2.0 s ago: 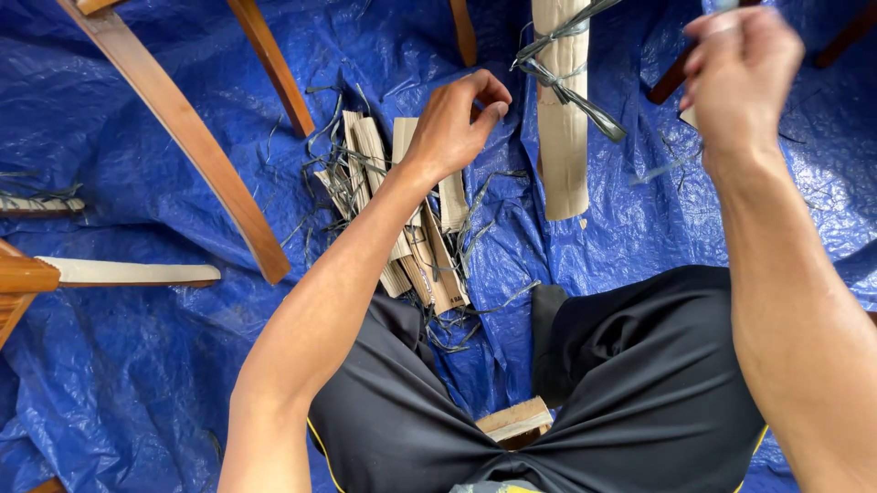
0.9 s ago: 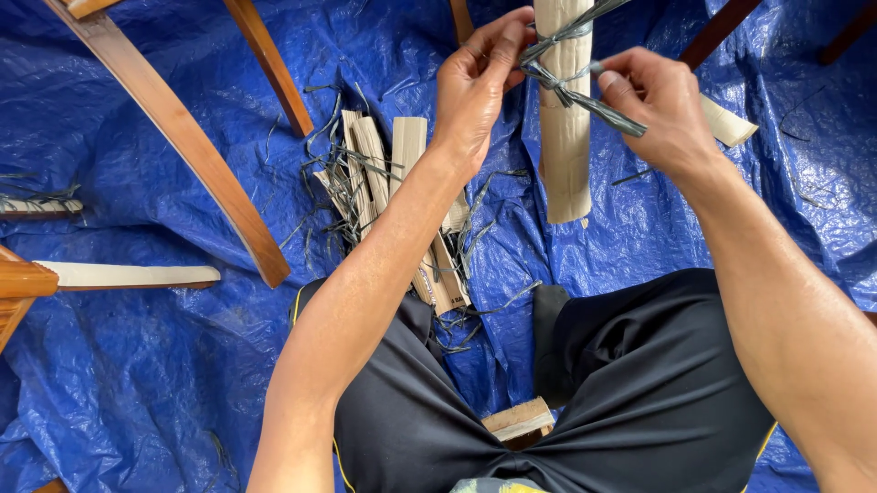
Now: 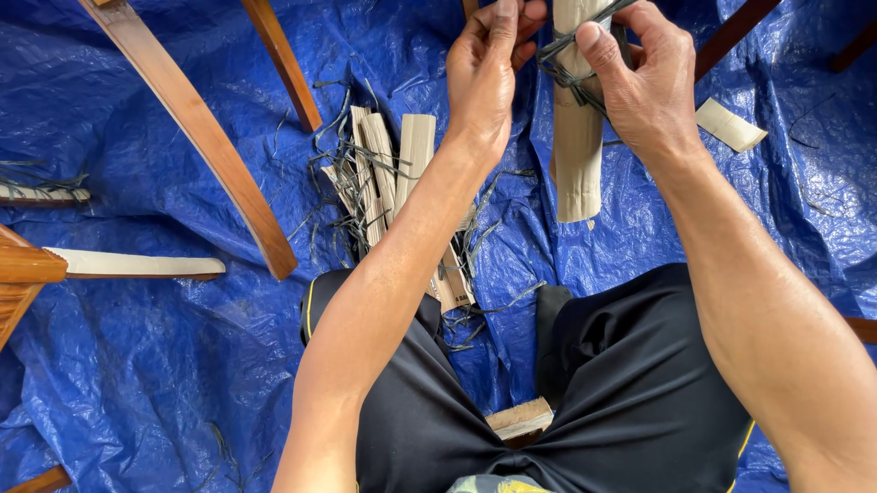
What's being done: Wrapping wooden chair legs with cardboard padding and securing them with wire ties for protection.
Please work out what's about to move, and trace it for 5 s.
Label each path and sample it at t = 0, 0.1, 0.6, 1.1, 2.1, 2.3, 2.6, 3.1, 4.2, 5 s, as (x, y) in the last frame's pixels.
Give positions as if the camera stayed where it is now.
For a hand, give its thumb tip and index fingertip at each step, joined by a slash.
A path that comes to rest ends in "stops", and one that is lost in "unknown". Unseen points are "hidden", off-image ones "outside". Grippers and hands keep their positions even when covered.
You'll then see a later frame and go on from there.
grey plastic tie strip: hidden hidden hidden (617, 140) (568, 102) (541, 119) (587, 173) (552, 153) (555, 153) (559, 164)
left hand: (502, 8)/(522, 11) (510, 6)/(527, 11) outside/(531, 18) (464, 49)/(415, 16) (543, 103)/(541, 101) (532, 122)/(530, 120) (527, 137)/(519, 141) (541, 164)/(530, 163) (543, 116)/(554, 124) (560, 128)/(556, 169)
right hand: (582, 34)/(588, 16) (583, 33)/(587, 20) (577, 18)/(591, 17) (598, 24)/(594, 20) (600, 107)/(598, 105) (617, 138)/(608, 153) (592, 186)/(593, 199) (570, 144)/(584, 142) (563, 154)/(569, 154) (570, 149)/(579, 141)

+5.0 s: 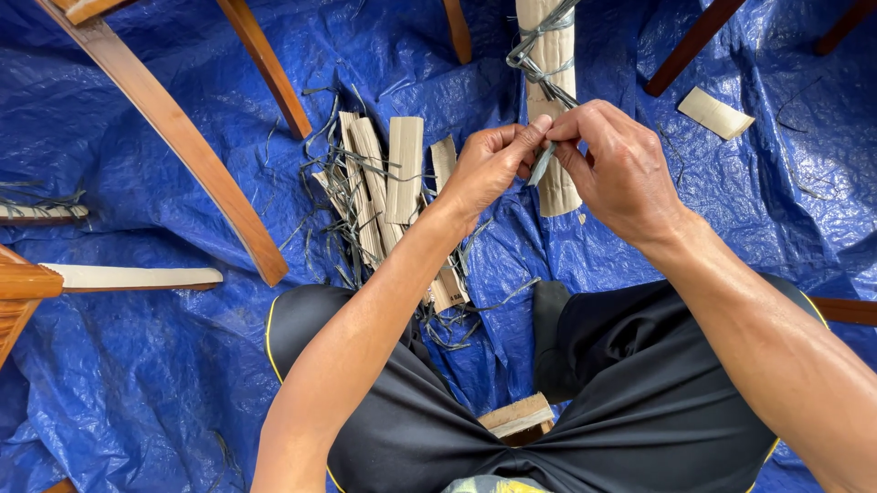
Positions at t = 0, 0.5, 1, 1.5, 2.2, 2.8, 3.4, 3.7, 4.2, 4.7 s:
grey plastic tie strip: (544, 157) (555, 151) (559, 120) (565, 123) (529, 116) (542, 115) (549, 114) (551, 126) (552, 130) (545, 114)
left hand: (544, 121)/(543, 163) (541, 122)/(546, 153) (504, 110)/(516, 109) (492, 105)/(504, 116) (527, 131)/(528, 122) (525, 131)/(524, 124) (542, 124)/(545, 108) (549, 119)/(545, 111) (544, 105)/(536, 135) (521, 103)/(529, 110)
right hand: (554, 142)/(561, 133) (555, 140)/(564, 131) (590, 126)/(609, 128) (604, 118)/(617, 118) (541, 115)/(546, 108) (545, 103)/(556, 105) (546, 118)/(556, 115) (564, 118)/(569, 111) (558, 111)/(571, 117) (567, 129)/(579, 126)

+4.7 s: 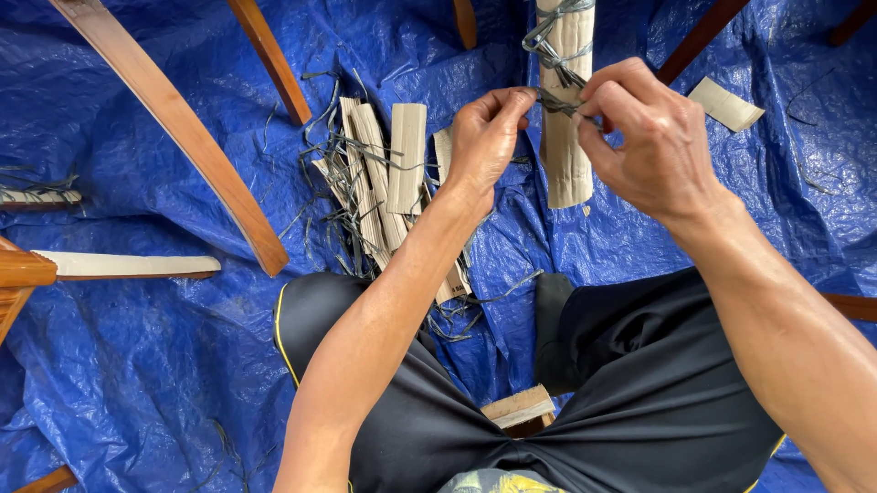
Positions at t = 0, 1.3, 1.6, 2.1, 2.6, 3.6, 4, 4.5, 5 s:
grey plastic tie strip: hidden hidden (437, 177) (643, 183) (539, 140) (558, 177) (563, 168) (564, 169) (547, 165)
left hand: (533, 94)/(541, 101) (443, 238)/(434, 232) (441, 181)/(441, 166) (557, 121)/(567, 97) (535, 135)/(547, 83) (536, 183)/(536, 179) (543, 182)/(542, 179) (541, 173)/(538, 171) (549, 210)/(545, 204)
right hand: (581, 122)/(594, 119) (640, 70)/(639, 77) (687, 52)/(660, 74) (644, 58)/(623, 89) (598, 112)/(592, 106) (575, 174)/(573, 170) (585, 155)/(592, 147) (590, 177)/(575, 160) (569, 169)/(570, 157)

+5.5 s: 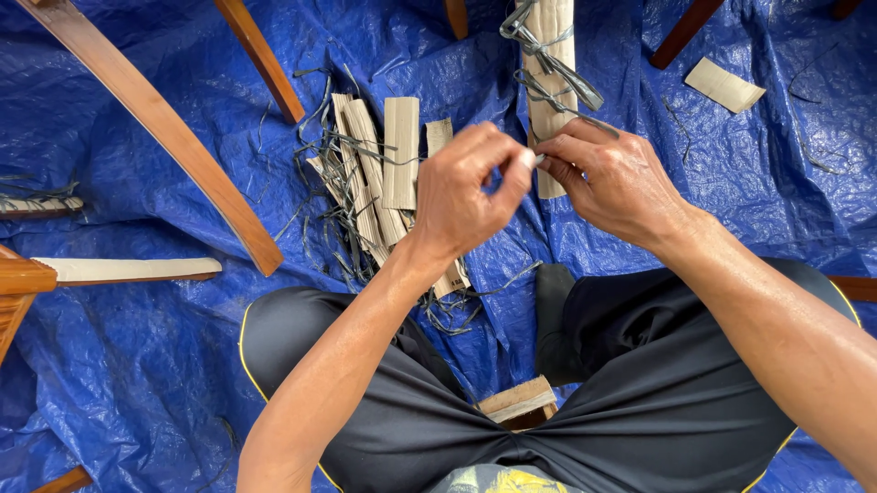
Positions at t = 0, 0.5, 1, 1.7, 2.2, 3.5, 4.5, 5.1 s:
grey plastic tie strip: (540, 156) (550, 145) (563, 145) (556, 128) (557, 128) (530, 128) (540, 140) (553, 132)
left hand: (530, 158)/(524, 163) (541, 146)/(529, 139) (551, 124)/(554, 159) (498, 109)/(505, 114) (548, 151)/(546, 116) (545, 150)/(530, 149) (538, 137)/(541, 120) (539, 121)/(537, 126)
right hand: (545, 163)/(537, 149) (553, 152)/(559, 138) (558, 150)/(572, 142) (589, 139)/(599, 147) (553, 153)/(571, 145) (548, 127)/(547, 119) (554, 139)/(549, 124) (557, 128)/(565, 123)

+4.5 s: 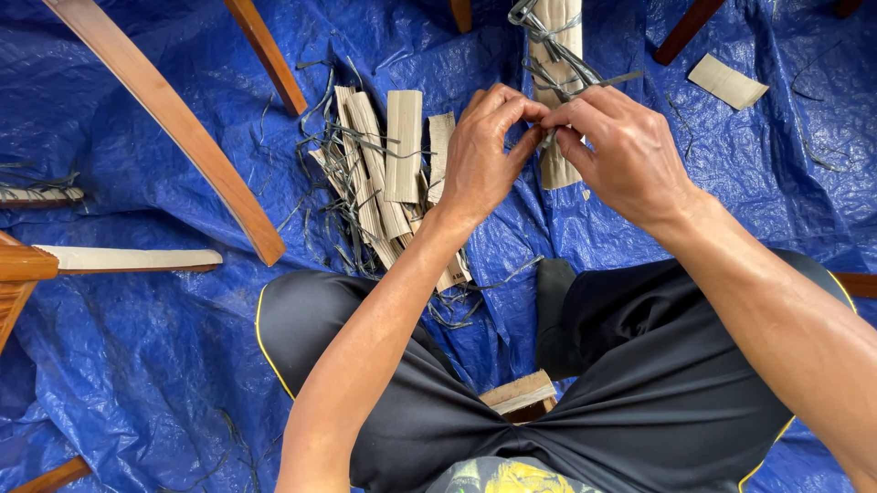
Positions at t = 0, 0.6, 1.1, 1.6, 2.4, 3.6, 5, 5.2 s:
grey plastic tie strip: (545, 134) (558, 127) (565, 132) (563, 125) (555, 128) (552, 119) stops
left hand: (542, 133)/(546, 116) (543, 116)/(541, 122) (552, 117)/(552, 126) (546, 114)/(555, 119) (532, 101)/(538, 106) (444, 137)/(443, 139) (442, 211)/(436, 201) (438, 195)/(438, 192)
right hand: (558, 134)/(553, 119) (561, 124)/(570, 119) (558, 128)/(574, 124) (562, 136)/(579, 129) (567, 158)/(579, 151) (490, 201)/(509, 187) (699, 50)/(678, 85) (688, 55)/(665, 89)

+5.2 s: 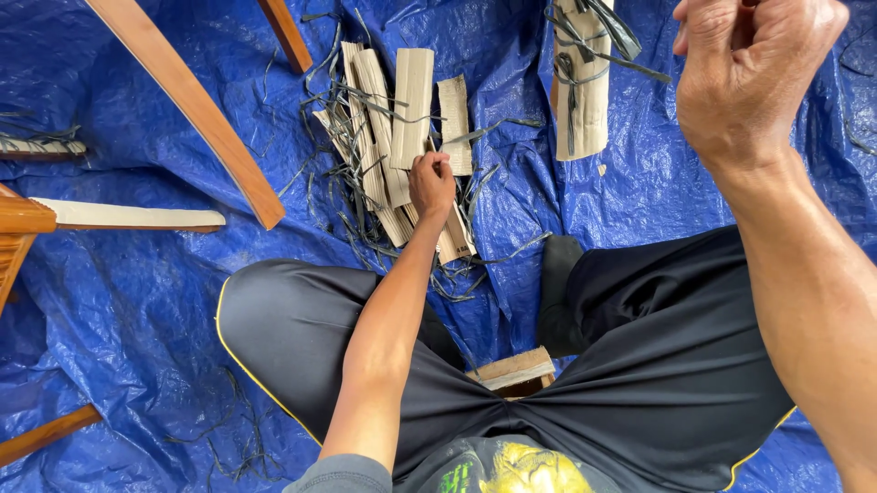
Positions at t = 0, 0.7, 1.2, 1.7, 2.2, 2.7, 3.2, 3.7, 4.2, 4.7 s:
grey plastic tie strip: (477, 134) (536, 79) (739, 171) (670, 168) (611, 108) (570, 155) (563, 144) (555, 148) (552, 142) (556, 134)
left hand: (445, 164)/(445, 160) (493, 82)/(502, 95) (486, 51)/(496, 44) (555, 88)/(562, 85) (533, 107)/(530, 110) (536, 122)/(533, 125) (534, 130)/(530, 133) (526, 137)/(520, 139) (534, 146)/(530, 143) (528, 116)/(523, 116)
right hand: outside/(693, 40) (553, 82)/(546, 99) outside/(701, 7) (607, 66)/(624, 84) (628, 107)/(622, 97) (600, 142)/(597, 130) (597, 158)/(595, 144) (573, 161)/(575, 149) (574, 150)/(577, 138) (579, 148)/(582, 136)

